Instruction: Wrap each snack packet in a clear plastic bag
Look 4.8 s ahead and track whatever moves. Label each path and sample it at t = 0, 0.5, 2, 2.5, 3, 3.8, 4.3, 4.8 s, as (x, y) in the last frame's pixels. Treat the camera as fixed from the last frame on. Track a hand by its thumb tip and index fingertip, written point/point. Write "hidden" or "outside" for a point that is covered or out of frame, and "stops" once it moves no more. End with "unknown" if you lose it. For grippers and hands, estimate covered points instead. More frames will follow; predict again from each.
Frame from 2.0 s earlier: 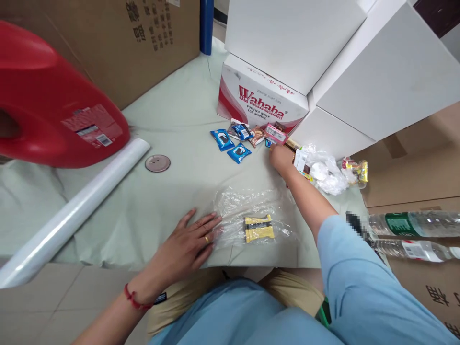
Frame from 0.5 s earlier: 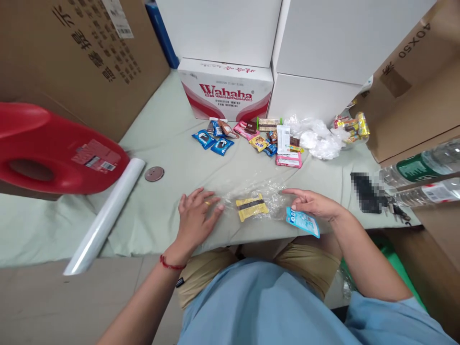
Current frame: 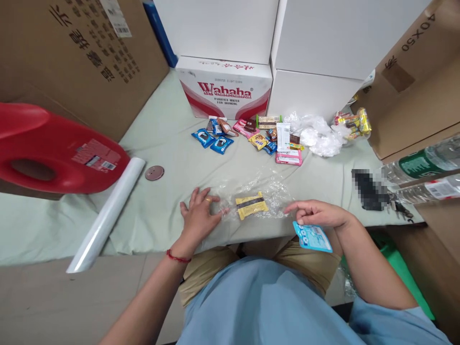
clear plastic sheet: (250, 199) (250, 206) (252, 215) (255, 213) (257, 216) (251, 210) stops
light blue snack packet: (313, 237) (307, 242) (246, 208) (247, 210) (253, 209) (249, 205) (248, 203) (253, 203)
left hand: (225, 208)/(220, 203) (221, 227)/(220, 201) (221, 235)/(219, 200) (221, 235)/(219, 200) (221, 235)/(218, 199) (230, 203)/(231, 190) (222, 201)/(222, 183) (202, 251)/(220, 234)
right hand: (298, 222)/(282, 213) (289, 236)/(274, 228) (237, 206)/(235, 194) (252, 222)/(237, 202) (254, 222)/(243, 201) (252, 217)/(242, 196) (251, 216)/(239, 193) (282, 244)/(272, 231)

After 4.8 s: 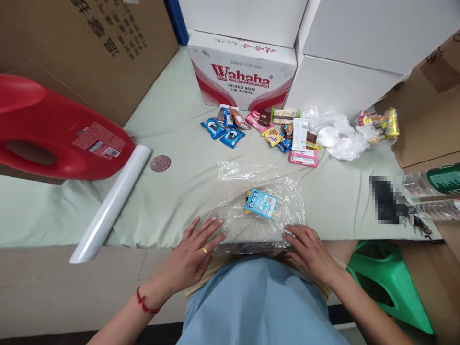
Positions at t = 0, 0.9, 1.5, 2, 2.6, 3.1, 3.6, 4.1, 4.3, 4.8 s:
clear plastic sheet: (259, 208) (258, 209) (260, 205) (256, 191) (253, 190) (247, 195) (259, 202) (276, 204) (271, 207) (255, 197)
light blue snack packet: (262, 203) (260, 203) (261, 203) (261, 203) (263, 202) (257, 200) (256, 200) (260, 198) (260, 200) (252, 196)
left hand: (207, 250)/(227, 234) (221, 243)/(234, 227) (217, 236)/(227, 230) (220, 192)/(219, 188) (259, 214)/(267, 206) (258, 213)/(264, 209) (219, 186)/(212, 181) (264, 213)/(270, 208) (263, 221)/(270, 205) (259, 224)/(267, 212)
right hand: (290, 250)/(281, 236) (266, 213)/(255, 203) (290, 235)/(284, 230) (288, 192)/(286, 191) (262, 175)/(264, 161) (264, 202)/(261, 203) (261, 217)/(243, 208) (263, 221)/(252, 218) (288, 209)/(282, 203) (263, 195)/(264, 198)

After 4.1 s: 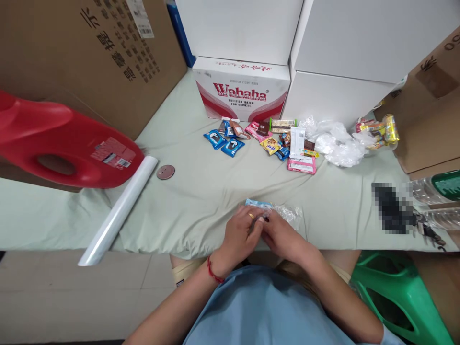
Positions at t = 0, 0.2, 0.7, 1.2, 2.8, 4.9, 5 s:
clear plastic sheet: (273, 211) (269, 213) (253, 204) (250, 203) hidden hidden hidden
light blue snack packet: (258, 205) (259, 207) (251, 203) (248, 204) hidden hidden hidden
left hand: (260, 219)/(267, 215) (260, 228)/(268, 212) (258, 231)/(266, 219) (217, 242)/(220, 232) (213, 218)/(213, 211) (217, 217)/(216, 211) (218, 217)/(217, 211)
right hand: (261, 228)/(249, 225) (285, 216)/(280, 209) (261, 202)/(262, 204) (234, 220)/(241, 206) (392, 144)/(393, 136) unknown

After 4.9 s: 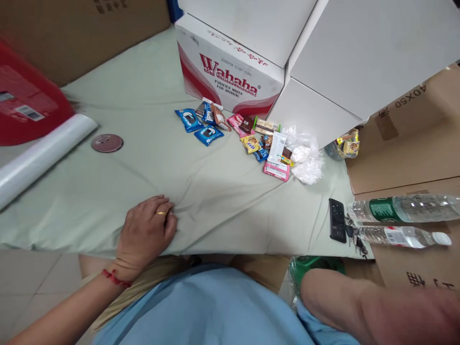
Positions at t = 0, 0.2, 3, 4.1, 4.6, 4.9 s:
clear plastic sheet: hidden hidden hidden (248, 211) (239, 227) (241, 235)
left hand: (172, 213)/(172, 206) (173, 213)/(174, 206) (171, 214)/(174, 207) (229, 215)/(220, 216) (223, 234)/(227, 208) (215, 212)/(214, 215)

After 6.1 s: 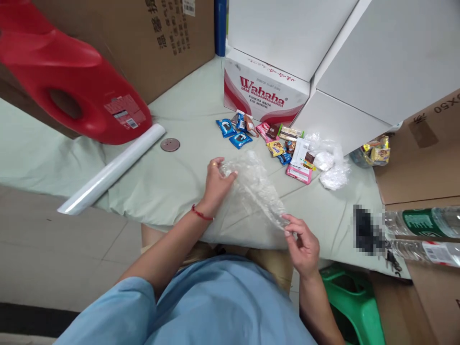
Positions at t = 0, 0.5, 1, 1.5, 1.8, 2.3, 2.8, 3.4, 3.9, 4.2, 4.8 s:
clear plastic sheet: (252, 195) (246, 194) (247, 189) (234, 197) (244, 198) (253, 197) (244, 196) stops
yellow snack packet with dark stripe: (276, 149) (276, 149) (276, 149) (276, 149) (276, 149) (276, 149) (276, 149) (257, 166) (249, 184) stops
dark blue snack packet: (285, 158) (285, 158) (285, 158) (285, 158) (285, 158) (285, 158) (285, 158) (285, 158) (279, 152) (272, 156) (271, 155)
left hand: (235, 171)/(225, 164) (244, 204)/(237, 205) (239, 203)/(237, 209) (194, 192)/(188, 193) (223, 191)/(227, 185) (233, 191)/(233, 174) (229, 191)/(233, 174) stops
right hand: (287, 232)/(284, 231) (246, 234)/(238, 231) (260, 181)/(264, 176) (274, 194)/(273, 194) (276, 192)/(276, 192) (278, 194)/(278, 183) (283, 176)/(281, 169) (263, 164)/(264, 160) (282, 160)/(281, 155) (286, 160)/(286, 156) (292, 148)/(290, 150)

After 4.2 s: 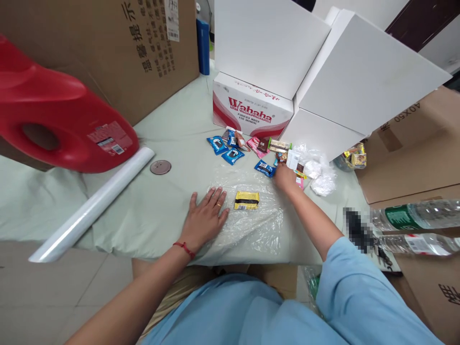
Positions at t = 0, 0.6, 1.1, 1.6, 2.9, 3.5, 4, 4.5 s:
clear plastic sheet: (247, 213) (247, 213) (247, 213) (247, 213) (246, 215) (248, 215) (248, 205) (245, 194)
light blue snack packet: hidden (281, 159) (263, 177) (247, 200) stops
left hand: (227, 209)/(229, 192) (227, 209)/(229, 193) (227, 209)/(229, 192) (228, 209)/(228, 193) (220, 211)/(221, 193) (202, 226)/(214, 213) (209, 215)/(219, 207) (207, 188)/(201, 198)
right hand: (279, 172)/(278, 168) (283, 161)/(282, 162) (272, 176)/(272, 175) (259, 198)/(251, 193) (264, 229)/(262, 214) (275, 230)/(271, 232) (273, 195)/(275, 198) (273, 192)/(274, 194)

